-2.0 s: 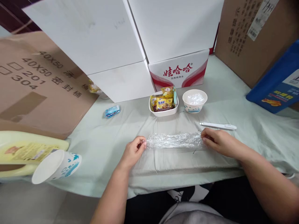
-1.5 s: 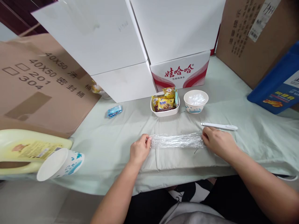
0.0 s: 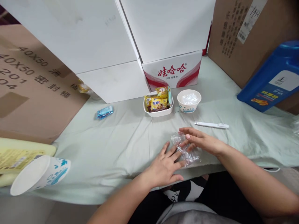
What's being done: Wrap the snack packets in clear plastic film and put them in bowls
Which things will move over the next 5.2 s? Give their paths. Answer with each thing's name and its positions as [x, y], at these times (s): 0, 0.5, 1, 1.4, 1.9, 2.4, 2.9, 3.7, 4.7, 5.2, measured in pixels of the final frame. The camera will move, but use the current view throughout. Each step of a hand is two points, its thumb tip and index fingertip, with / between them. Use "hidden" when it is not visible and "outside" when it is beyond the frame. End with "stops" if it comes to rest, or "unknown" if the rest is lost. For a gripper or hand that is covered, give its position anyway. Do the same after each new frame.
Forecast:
clear plastic film sheet: [186, 149] [182, 152] [176, 148] [178, 150] [174, 148] [174, 146] [174, 145] [192, 98] hidden hidden
clear plastic film sheet: [105, 113] [105, 113] [105, 113] [105, 113] [105, 113] [105, 113] [105, 113] [105, 113] [107, 112] [114, 113]
blue snack packets: [105, 112] [105, 112] [105, 112] [105, 112] [105, 112] [105, 112] [105, 112] [105, 112] [107, 110] [114, 112]
left hand: [184, 180]/[187, 163] [170, 159]/[177, 152] [168, 147]/[171, 140] [178, 160]/[183, 149] [167, 153]/[176, 154] [171, 156]/[177, 154] [170, 153]/[177, 152] [196, 102]/[192, 101] [118, 113]/[109, 109] [109, 112]/[104, 111]
right hand: [184, 135]/[179, 131] [182, 151]/[175, 135] [187, 171]/[180, 163] [184, 167]/[181, 168] [177, 142]/[174, 142] [176, 138]/[177, 138] [177, 143]/[174, 142] [180, 146]/[179, 142] [194, 128]/[196, 123] [193, 130]/[195, 123]

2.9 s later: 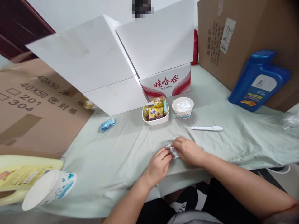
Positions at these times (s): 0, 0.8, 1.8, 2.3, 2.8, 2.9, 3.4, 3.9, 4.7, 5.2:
clear plastic film sheet: [172, 151] [186, 105] hidden hidden hidden hidden hidden hidden hidden hidden
clear plastic film sheet: [108, 126] [108, 126] [110, 124] [116, 125] [120, 122] [125, 122] [177, 143] [176, 145] [171, 137] [174, 139]
blue snack packets: [108, 124] [108, 124] [109, 122] [116, 124] [120, 121] [124, 120] [177, 143] [177, 144] [171, 138] [174, 140]
left hand: [169, 159]/[175, 157] [189, 108]/[186, 108] [119, 125]/[112, 121] [112, 124]/[107, 123] [118, 125]/[115, 119] [120, 127]/[118, 120] [174, 161]/[177, 151] [168, 153]/[169, 139] [152, 142]/[149, 140] [162, 148]/[163, 141]
right hand: [175, 148]/[173, 148] [178, 152]/[177, 147] [191, 133]/[192, 128] [190, 135]/[191, 128] [192, 134]/[192, 128] [195, 133]/[192, 129] [189, 134]/[183, 131] [196, 131]/[191, 130] [194, 130]/[190, 128] [183, 140]/[178, 130]

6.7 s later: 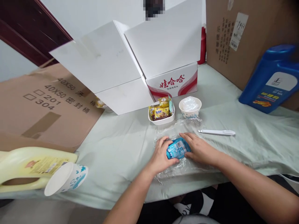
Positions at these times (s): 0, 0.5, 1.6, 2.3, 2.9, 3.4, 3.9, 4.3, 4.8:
clear plastic film sheet: [178, 156] [177, 156] [177, 154] [177, 153] [173, 154] [168, 151] [175, 151] [175, 150] [177, 154]
blue snack packets: [178, 149] [175, 151] [154, 104] [154, 106] stops
left hand: [177, 160]/[174, 143] [173, 156]/[172, 144] [157, 102]/[151, 102] [156, 125]/[158, 123] [158, 141]/[155, 137] [141, 135]/[136, 134] [162, 179]/[164, 164] [152, 164]/[154, 165] [154, 148]/[153, 146]
right hand: [187, 152]/[178, 135] [185, 157]/[178, 137] [184, 154]/[181, 152] [184, 156]/[180, 151] [185, 163]/[184, 139] [185, 164]/[185, 139] [186, 148]/[185, 136] [204, 165]/[201, 170] [197, 138]/[196, 139]

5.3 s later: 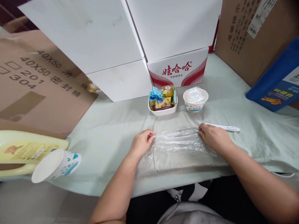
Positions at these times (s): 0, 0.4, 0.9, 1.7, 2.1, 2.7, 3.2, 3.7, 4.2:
clear plastic film sheet: [177, 142] [179, 141] [177, 143] [177, 139] [175, 135] [173, 134] [178, 134] [183, 164] [170, 149]
left hand: [153, 136]/[154, 136] [156, 138]/[158, 133] [168, 156]/[173, 140] [147, 152]/[149, 154] [148, 135]/[147, 136] [145, 131]/[143, 128] [167, 149]/[168, 133] [188, 170]/[189, 169] [164, 143]/[160, 147]
right hand: [200, 131]/[201, 131] [199, 131]/[201, 131] [187, 145]/[184, 133] [208, 148]/[208, 153] [205, 130]/[202, 132] [199, 127]/[200, 125] [196, 140]/[192, 134] [203, 177]/[191, 168] [184, 157]/[177, 146]

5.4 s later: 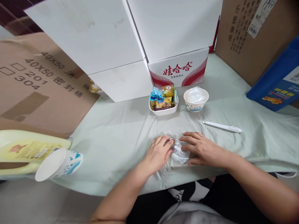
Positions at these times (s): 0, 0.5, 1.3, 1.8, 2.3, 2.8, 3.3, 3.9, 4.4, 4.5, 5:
clear plastic film sheet: [178, 151] [181, 151] [181, 150] [182, 152] [180, 147] [180, 141] [180, 142] [200, 97] [202, 94] [202, 94] hidden
left hand: [170, 150]/[175, 141] [174, 152]/[183, 147] [172, 147]/[174, 147] [180, 154]/[185, 146] [175, 152]/[184, 144] [174, 149]/[181, 147] [178, 152]/[183, 148] [186, 110]/[189, 108] [201, 108]/[200, 102] [192, 116]/[193, 111] [152, 115]/[155, 116]
right hand: [188, 162]/[182, 151] [190, 160]/[190, 164] [189, 170]/[193, 174] [192, 178]/[187, 171] [187, 146]/[183, 147] [183, 136]/[184, 138] [184, 140]/[178, 138] [189, 137]/[190, 134] [191, 137]/[191, 133] [191, 136]/[191, 132] [194, 113]/[198, 98]

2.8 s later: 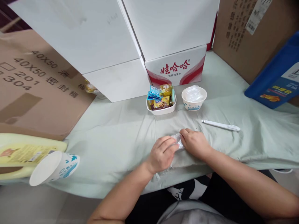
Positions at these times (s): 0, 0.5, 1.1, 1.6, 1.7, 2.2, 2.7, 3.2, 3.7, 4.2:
clear plastic film sheet: [178, 141] [178, 142] [198, 95] [200, 92] [200, 92] hidden hidden hidden hidden hidden
blue snack packets: [154, 95] [154, 95] [154, 95] [154, 95] [154, 95] [154, 95] [154, 95] [154, 95] [170, 94] [225, 67]
white paper bowl with teal pattern: [194, 98] [194, 98] [194, 98] [194, 98] [194, 98] [192, 97] [200, 78] [209, 59] stops
white square bowl of snacks: [161, 102] [161, 102] [161, 102] [161, 102] [161, 102] [161, 102] [161, 102] [160, 102] [177, 102] [226, 84]
left hand: [172, 149]/[180, 147] [177, 151]/[181, 147] [184, 109]/[187, 108] [200, 107]/[198, 100] [191, 115]/[191, 110] [150, 115]/[153, 115] [151, 115]/[155, 115] [153, 115]/[156, 115] [154, 116]/[155, 115] [159, 118]/[160, 118]
right hand: [182, 136]/[183, 137] [183, 140]/[177, 137] [188, 136]/[188, 133] [190, 137]/[189, 133] [190, 135]/[189, 131] [192, 112]/[196, 97] unknown

